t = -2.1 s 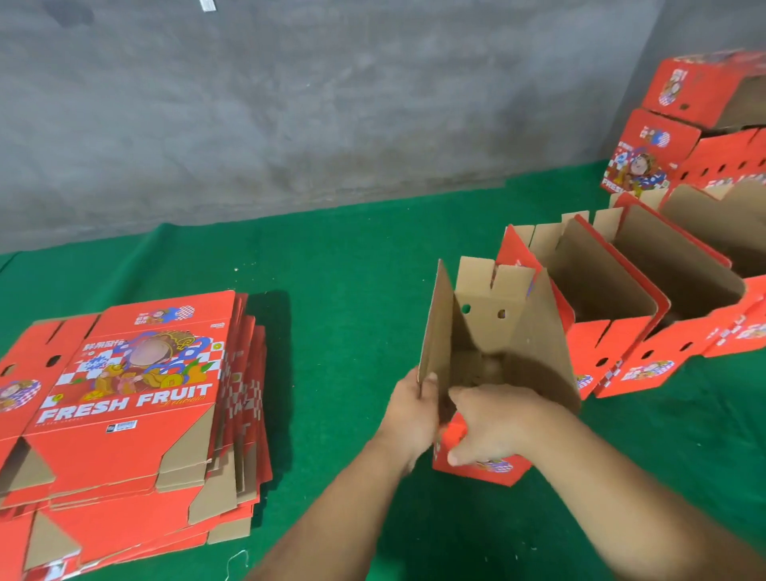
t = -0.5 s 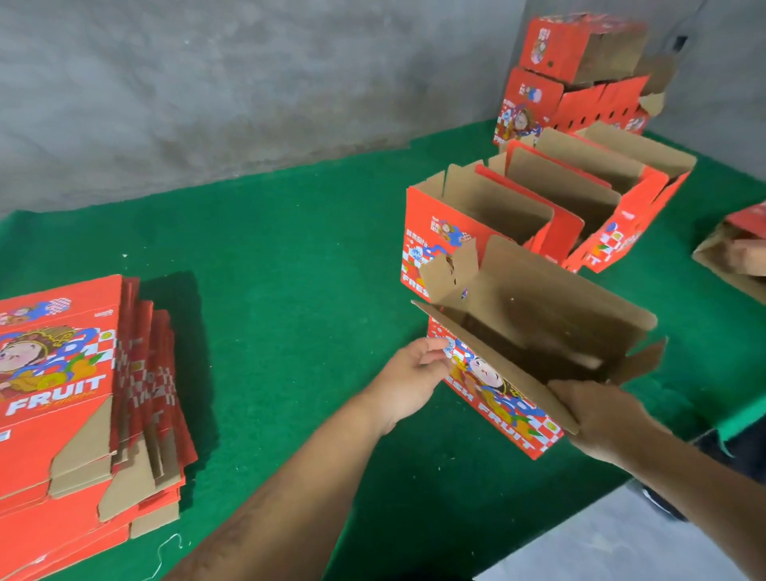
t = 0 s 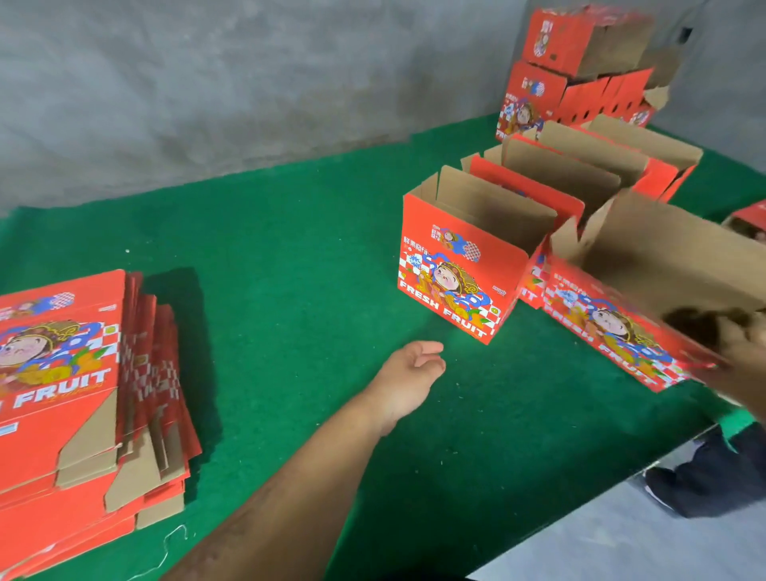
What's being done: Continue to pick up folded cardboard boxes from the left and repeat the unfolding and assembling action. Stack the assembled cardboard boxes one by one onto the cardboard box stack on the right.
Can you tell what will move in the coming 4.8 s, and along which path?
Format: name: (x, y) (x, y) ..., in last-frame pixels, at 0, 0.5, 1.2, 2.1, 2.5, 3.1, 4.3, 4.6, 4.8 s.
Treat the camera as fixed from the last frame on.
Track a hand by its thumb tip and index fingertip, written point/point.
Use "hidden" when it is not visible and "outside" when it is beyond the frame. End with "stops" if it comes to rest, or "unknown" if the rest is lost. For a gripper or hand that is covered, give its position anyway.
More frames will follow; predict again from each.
red Fresh Fruit cardboard box: (524, 314) (517, 296) stops
red Fresh Fruit cardboard box: (54, 371) (54, 371) (54, 371) (109, 375) (328, 346) (286, 396) (256, 385) (255, 388) (254, 399)
left hand: (438, 362)/(441, 347) (429, 357)/(430, 345) (157, 385)/(144, 369) (261, 410)/(296, 357) (148, 381)/(136, 370) (165, 384)/(195, 364) (166, 391)/(120, 356) (180, 396)/(181, 361) (220, 384)/(243, 386)

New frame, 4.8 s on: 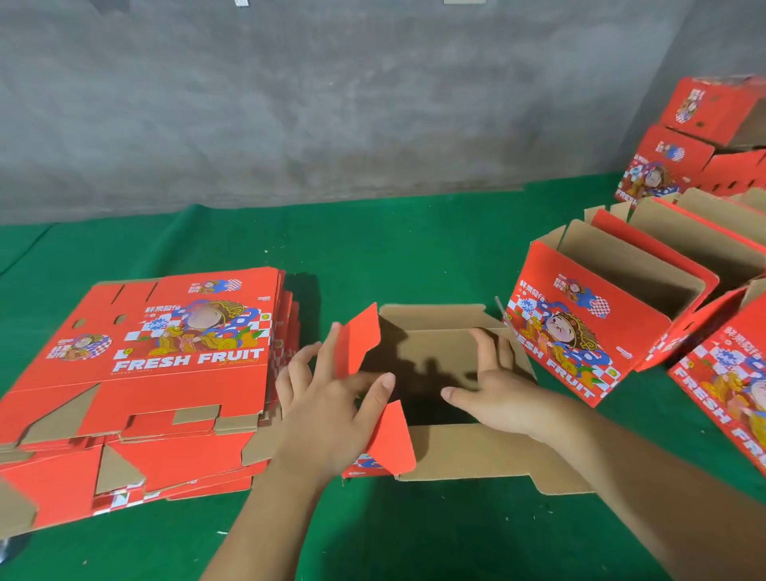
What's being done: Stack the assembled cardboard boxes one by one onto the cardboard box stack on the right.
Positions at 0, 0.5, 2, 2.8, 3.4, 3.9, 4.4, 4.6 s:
red Fresh Fruit cardboard box: (425, 395) (441, 377) (441, 354) (427, 353) (424, 346) stops
left hand: (387, 376)/(391, 384) (394, 382)/(382, 396) (384, 337)/(381, 350) (378, 329)/(348, 353) (362, 322)/(363, 338) (373, 337)/(350, 328) (374, 337)/(363, 304) (370, 302)/(358, 313)
right hand: (443, 388)/(471, 324) (460, 356)/(487, 301) (486, 348)/(478, 295) (440, 347)/(443, 305) (436, 360)/(453, 308) (431, 340)/(462, 290) (425, 339)/(462, 283) (422, 346)/(456, 286)

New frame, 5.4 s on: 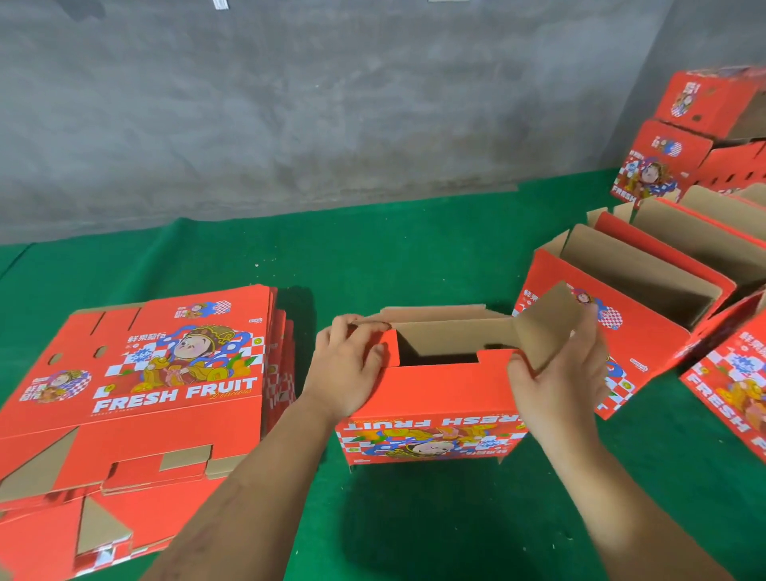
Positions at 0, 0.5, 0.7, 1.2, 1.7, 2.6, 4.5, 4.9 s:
red Fresh Fruit cardboard box: (433, 386) (441, 397) (443, 406) (448, 400) (451, 356) (444, 325) hidden outside
left hand: (379, 342)/(385, 325) (385, 335)/(385, 341) (413, 378)/(375, 332) (336, 359)/(325, 334) (363, 374)/(322, 357) (425, 319)/(411, 334) (571, 439)/(565, 418) (578, 443)/(577, 426)
right hand: (522, 356)/(592, 303) (518, 330)/(514, 354) (469, 392)/(491, 333) (545, 314)/(528, 338) (458, 426)/(508, 354) (438, 376)/(444, 342) unknown

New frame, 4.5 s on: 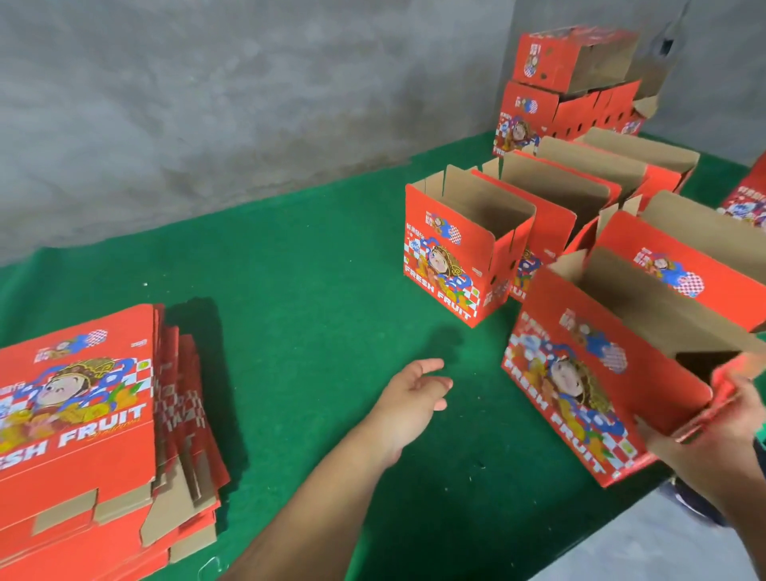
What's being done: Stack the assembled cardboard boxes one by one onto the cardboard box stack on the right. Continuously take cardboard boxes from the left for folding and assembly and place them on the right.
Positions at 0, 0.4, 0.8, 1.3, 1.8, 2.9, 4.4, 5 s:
red Fresh Fruit cardboard box: hidden (610, 329) (571, 317) (627, 325) (552, 310) stops
red Fresh Fruit cardboard box: (69, 419) (69, 419) (69, 419) (69, 419) (69, 419) (42, 403) (250, 428) (268, 411)
left hand: (448, 380)/(446, 363) (455, 382)/(456, 367) (440, 380)/(443, 368) (441, 376)/(446, 368) (442, 382)/(447, 372) (228, 422)/(235, 389) (238, 373)/(231, 352) (248, 352)/(237, 341)

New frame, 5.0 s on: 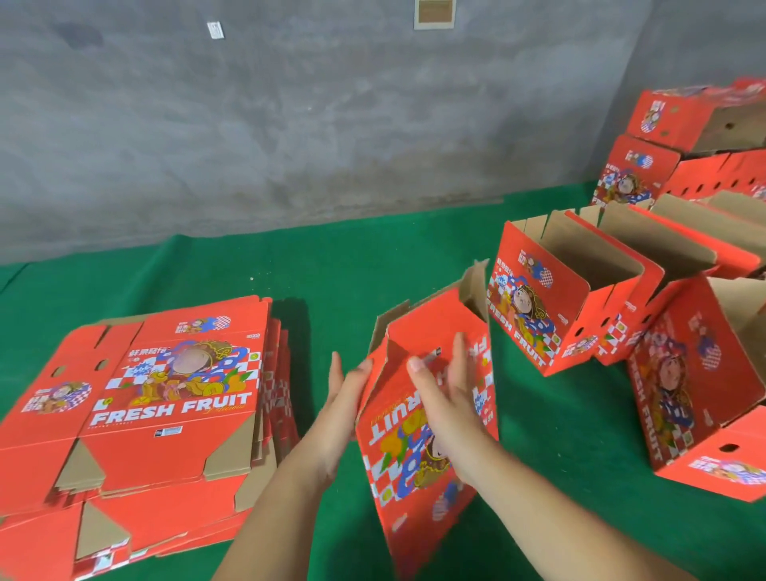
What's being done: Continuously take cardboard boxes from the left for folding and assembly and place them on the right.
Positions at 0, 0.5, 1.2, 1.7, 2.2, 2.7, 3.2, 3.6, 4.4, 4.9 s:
red Fresh Fruit cardboard box: (425, 413) (379, 355) (426, 403) (422, 399) (418, 395) (413, 395) (413, 395) (413, 392) (418, 404) (426, 423)
left hand: (373, 357)/(351, 345) (339, 326)/(325, 314) (327, 361)/(345, 359) (339, 437)/(356, 421) (330, 384)/(333, 387) (335, 385)/(323, 368) (367, 374)/(364, 382) (376, 363)/(370, 327) (377, 337)/(374, 348) (352, 342)/(329, 346)
right hand: (407, 361)/(455, 330) (433, 363)/(422, 339) (535, 329)/(509, 335) (476, 362)/(520, 306) (549, 349)/(579, 309) (422, 377)/(430, 345) (414, 393)/(435, 322) (459, 377)/(488, 319) (470, 339)/(480, 329) (458, 359)/(484, 343)

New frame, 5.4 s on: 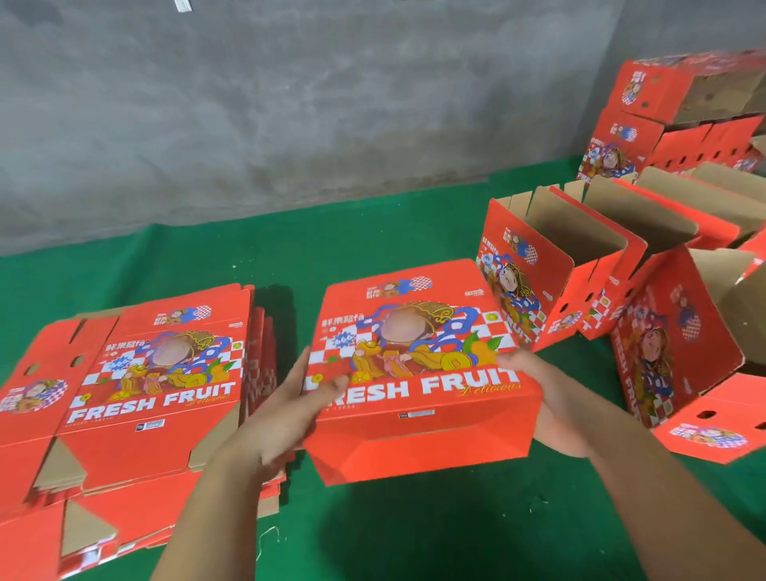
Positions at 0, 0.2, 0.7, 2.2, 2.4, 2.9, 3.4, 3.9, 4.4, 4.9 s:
red Fresh Fruit cardboard box: (416, 365) (443, 358) (527, 379) (718, 354) outside (679, 354) stops
red Fresh Fruit cardboard box: (120, 389) (120, 389) (120, 389) (120, 389) (120, 389) (120, 389) (120, 389) (345, 346) (477, 364) (526, 362)
left hand: (355, 383)/(344, 339) (355, 405)/(349, 342) (424, 396)/(399, 351) (452, 426)/(458, 403) (454, 432)/(458, 409) (411, 393)/(413, 376) (242, 416)/(240, 393) (416, 422)/(433, 406) (286, 369)/(290, 356) (359, 370)/(349, 357)
right hand: (493, 372)/(480, 350) (524, 349)/(482, 358) (555, 453)/(637, 379) (717, 418)/(739, 403) (752, 402)/outside (470, 375)/(495, 335) (345, 400)/(359, 354) (408, 363)/(420, 349) (553, 377)/(534, 367) (552, 322)/(538, 340)

